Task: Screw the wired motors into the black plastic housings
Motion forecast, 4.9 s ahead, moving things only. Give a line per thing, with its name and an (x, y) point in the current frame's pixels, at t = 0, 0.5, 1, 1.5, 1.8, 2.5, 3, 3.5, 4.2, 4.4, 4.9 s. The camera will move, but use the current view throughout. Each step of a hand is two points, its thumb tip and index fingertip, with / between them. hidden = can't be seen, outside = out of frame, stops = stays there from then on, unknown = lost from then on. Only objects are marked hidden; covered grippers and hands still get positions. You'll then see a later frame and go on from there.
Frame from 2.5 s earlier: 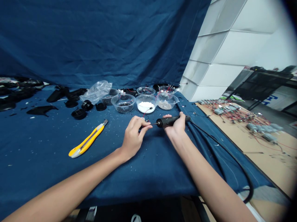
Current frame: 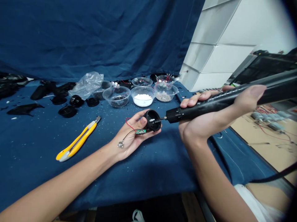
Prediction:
black corded electric screwdriver: (227, 101) (224, 104) (229, 104) (184, 111) (176, 111) stops
round black housing with wired motor: (152, 121) (150, 123) (149, 122) (146, 130) (145, 130) (144, 133) (137, 133) (137, 132) (139, 132) (140, 130) (141, 127)
left hand: (149, 118)/(153, 113) (147, 118)/(153, 118) (147, 117)/(154, 117) (150, 138)/(156, 125) (142, 133)/(149, 127) (143, 136)/(150, 127) (108, 90)/(113, 90) (135, 78)/(136, 80) (143, 82)/(144, 83) (144, 75)/(145, 76) (134, 125)/(138, 122)
right hand: (262, 90)/(223, 90) (262, 98)/(227, 89) (265, 96)/(228, 86) (189, 102)/(185, 104) (172, 111)/(172, 109) (154, 114)/(152, 119) (150, 126)/(135, 115) (141, 133)/(137, 129) (141, 133)/(137, 129) (143, 131)/(139, 126) (142, 127)/(140, 123)

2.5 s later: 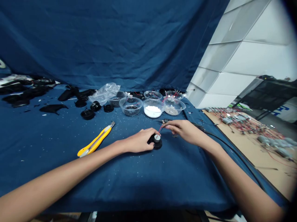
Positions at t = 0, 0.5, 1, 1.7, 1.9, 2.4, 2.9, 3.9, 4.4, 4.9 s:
round black housing with wired motor: (156, 141) (151, 140) (150, 140) (151, 140) (152, 138) (153, 136) (151, 137) stops
left hand: (153, 145)/(161, 137) (128, 100)/(131, 101) (149, 92)/(149, 93) (154, 95)/(155, 96) (157, 91)/(158, 91) (147, 133)/(150, 131) (146, 134)/(149, 134) (148, 141)/(147, 142) (146, 138)/(148, 142) (145, 137)/(148, 141)
right hand: (166, 126)/(163, 130) (163, 136)/(150, 124) (152, 141)/(149, 137) (153, 141)/(149, 137) (154, 139)/(151, 135) stops

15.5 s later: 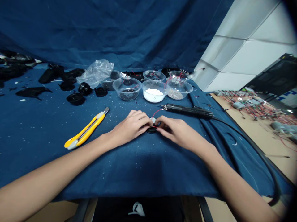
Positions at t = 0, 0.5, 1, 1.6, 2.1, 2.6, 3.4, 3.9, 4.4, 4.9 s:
black corded electric screwdriver: (189, 112) (189, 112) (189, 112) (225, 97) (212, 101) (216, 100) (200, 103) (195, 107) (193, 110) (191, 110)
left hand: (150, 127)/(152, 126) (148, 128)/(151, 129) (152, 129)/(152, 130) (154, 105)/(153, 107) unknown
right hand: (159, 131)/(155, 127) (158, 130)/(154, 131) (186, 109)/(180, 119) (213, 92)/(215, 93) (205, 94)/(208, 96) (210, 93)/(212, 95) (200, 92)/(203, 96) (194, 98)/(196, 101) (192, 101)/(194, 103) (190, 102)/(192, 105)

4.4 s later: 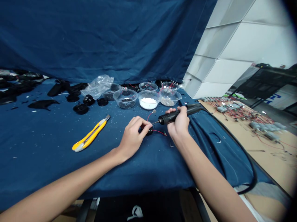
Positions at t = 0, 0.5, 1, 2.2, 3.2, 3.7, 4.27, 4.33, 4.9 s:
black corded electric screwdriver: (180, 114) (178, 115) (181, 114) (192, 111) (188, 108) (185, 109) (186, 105) stops
left hand: (151, 124)/(149, 129) (147, 126)/(149, 126) (148, 126)/(148, 126) (149, 132)/(149, 131) stops
right hand: (178, 107)/(179, 109) (176, 108)/(177, 110) (177, 107)/(179, 111) (185, 105)/(188, 108) (178, 105)/(184, 108) (175, 106)/(181, 108) stops

